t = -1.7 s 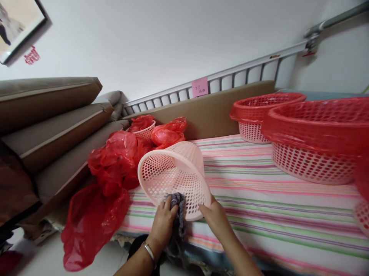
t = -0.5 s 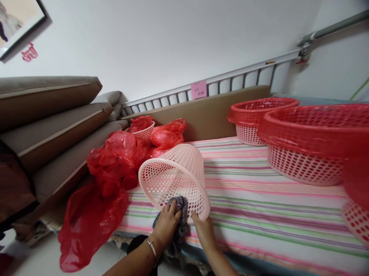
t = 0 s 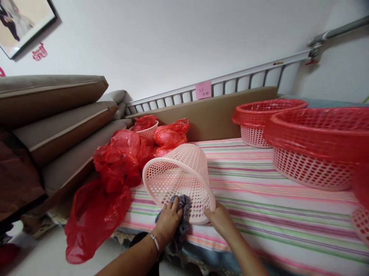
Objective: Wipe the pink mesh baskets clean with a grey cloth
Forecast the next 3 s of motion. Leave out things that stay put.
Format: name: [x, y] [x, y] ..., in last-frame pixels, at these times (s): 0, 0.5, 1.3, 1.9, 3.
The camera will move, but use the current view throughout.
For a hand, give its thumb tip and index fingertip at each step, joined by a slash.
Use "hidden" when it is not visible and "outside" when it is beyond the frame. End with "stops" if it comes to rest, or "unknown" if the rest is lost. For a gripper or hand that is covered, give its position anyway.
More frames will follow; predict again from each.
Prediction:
right hand: [206, 209]/[200, 197] [192, 213]/[190, 210] [194, 212]/[193, 208] [208, 205]/[207, 195] [199, 206]/[199, 207]

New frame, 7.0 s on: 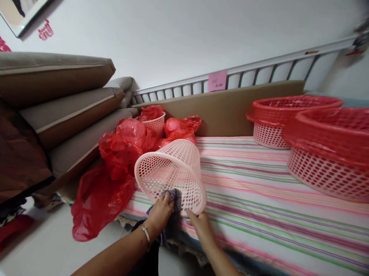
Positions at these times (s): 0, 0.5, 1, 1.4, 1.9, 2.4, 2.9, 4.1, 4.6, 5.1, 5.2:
pink mesh basket: [173, 176] [175, 176] [173, 174] [176, 176] [170, 174] [178, 176] [172, 176] [169, 188] [155, 188] [166, 216] [166, 218]
grey cloth: [174, 206] [172, 207] [175, 207] [170, 207] [173, 207] [175, 208] [173, 210] hidden hidden hidden outside
left hand: [170, 207]/[174, 202] [168, 206]/[173, 201] [171, 207]/[175, 202] [167, 204]/[172, 200] [168, 207]/[174, 202] [172, 207]/[176, 202] [169, 204]/[172, 198] [178, 229]/[178, 204] [163, 149]/[167, 148] outside/[188, 239] outside/[184, 231]
right hand: [188, 206]/[189, 202] [199, 204]/[197, 194] [184, 209]/[182, 209] [201, 207]/[198, 197] [185, 207]/[182, 205] [201, 202]/[201, 196] [188, 207]/[187, 204] unknown

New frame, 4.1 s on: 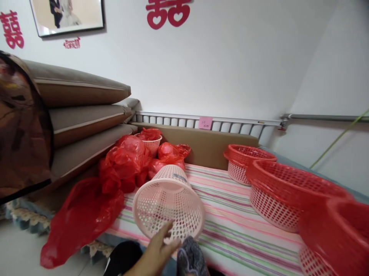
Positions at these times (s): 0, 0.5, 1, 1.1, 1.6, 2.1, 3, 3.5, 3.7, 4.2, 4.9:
pink mesh basket: [170, 204] [158, 202] [170, 225] [172, 225] [166, 219] [170, 220] [164, 236] [171, 230] [165, 238] [168, 234] [166, 235]
grey cloth: hidden hidden hidden outside [209, 216] [162, 221] [200, 207] [161, 237] [197, 216] [205, 195] [194, 214]
left hand: [177, 238]/[174, 220] [169, 170]/[171, 170] [184, 271]/[186, 244] [185, 270]/[183, 237] [177, 263]/[179, 233] outside/[178, 256] outside/[181, 244] outside/[180, 271] outside/[182, 270] [166, 269]/[162, 228] [165, 275]/[164, 233]

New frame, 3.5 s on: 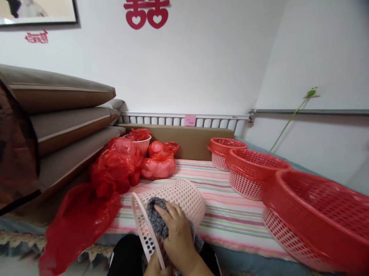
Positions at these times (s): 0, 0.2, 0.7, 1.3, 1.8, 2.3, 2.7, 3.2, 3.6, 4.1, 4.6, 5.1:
pink mesh basket: [169, 213] [164, 220] [167, 216] [165, 217] [162, 216] [167, 216] [171, 216] [164, 216] [172, 213] [171, 214] [173, 210] [171, 216]
grey cloth: [161, 219] [189, 199] [194, 181] [187, 198] [180, 193] [155, 203] [201, 193] [185, 191] [152, 198] [196, 193] [153, 193] [199, 193]
left hand: [178, 260]/[179, 242] [179, 260]/[181, 241] [169, 239]/[161, 213] [168, 246]/[164, 217] [171, 246]/[168, 216] unknown
right hand: [168, 228]/[155, 204] [193, 204]/[184, 186] [196, 179]/[193, 173] [192, 174]/[202, 164] [180, 195]/[180, 183] [161, 213]/[153, 196] [204, 192]/[201, 182] [188, 195]/[185, 185] [160, 212]/[151, 195] [200, 197]/[197, 185] [158, 205]/[150, 190] [205, 198]/[201, 187]

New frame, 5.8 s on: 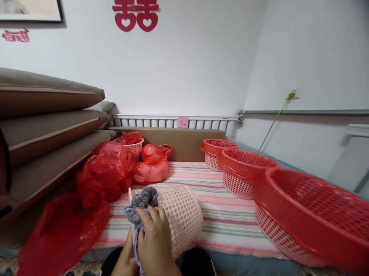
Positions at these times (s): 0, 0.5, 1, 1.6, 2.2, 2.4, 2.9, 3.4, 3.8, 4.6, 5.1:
pink mesh basket: [167, 222] [162, 227] [165, 223] [167, 218] [164, 214] [165, 216] [163, 220] [164, 219] [165, 218] [161, 221] [165, 218]
grey cloth: [142, 206] [193, 198] [148, 204] [196, 198] [147, 200] [153, 205] [193, 197] [159, 199] [153, 204] [188, 199] [146, 203]
left hand: [147, 242]/[140, 218] [154, 246]/[149, 221] [151, 247]/[150, 221] [156, 248]/[154, 217] [155, 242]/[158, 222] [161, 245]/[164, 229] [159, 234]/[149, 209] [158, 234]/[152, 209] [162, 247]/[160, 220] [154, 230]/[147, 206] [157, 238]/[152, 212]
right hand: [148, 229]/[137, 208] [197, 202]/[194, 189] [157, 209]/[149, 194] [199, 200]/[196, 189] [152, 213]/[144, 196] [162, 214]/[152, 197] [200, 204]/[194, 192] [168, 205]/[161, 192] [164, 211]/[153, 197] [190, 203]/[187, 194] [154, 219]/[143, 196]

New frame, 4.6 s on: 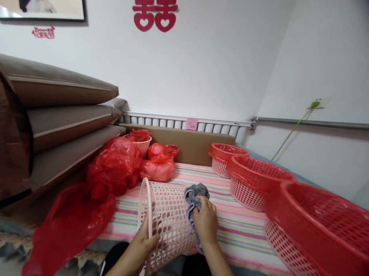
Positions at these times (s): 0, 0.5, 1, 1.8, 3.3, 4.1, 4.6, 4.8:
pink mesh basket: [169, 221] [172, 219] [171, 221] [173, 221] [175, 221] [172, 226] [176, 229] [175, 229]
grey cloth: [195, 202] [155, 201] [200, 200] [156, 206] [161, 205] [195, 211] [167, 211] [201, 209]
left hand: [163, 229]/[155, 204] [164, 238]/[159, 210] [169, 251]/[163, 216] [167, 248]/[167, 225] [167, 250]/[165, 221] [166, 234]/[155, 205] [169, 249]/[159, 214] [169, 250]/[156, 217]
right hand: [197, 206]/[195, 197] [162, 218]/[152, 194] [206, 206]/[199, 191] [164, 225]/[153, 202] [172, 219]/[160, 201] [199, 220]/[192, 201] [179, 222]/[168, 203] [209, 219]/[200, 200]

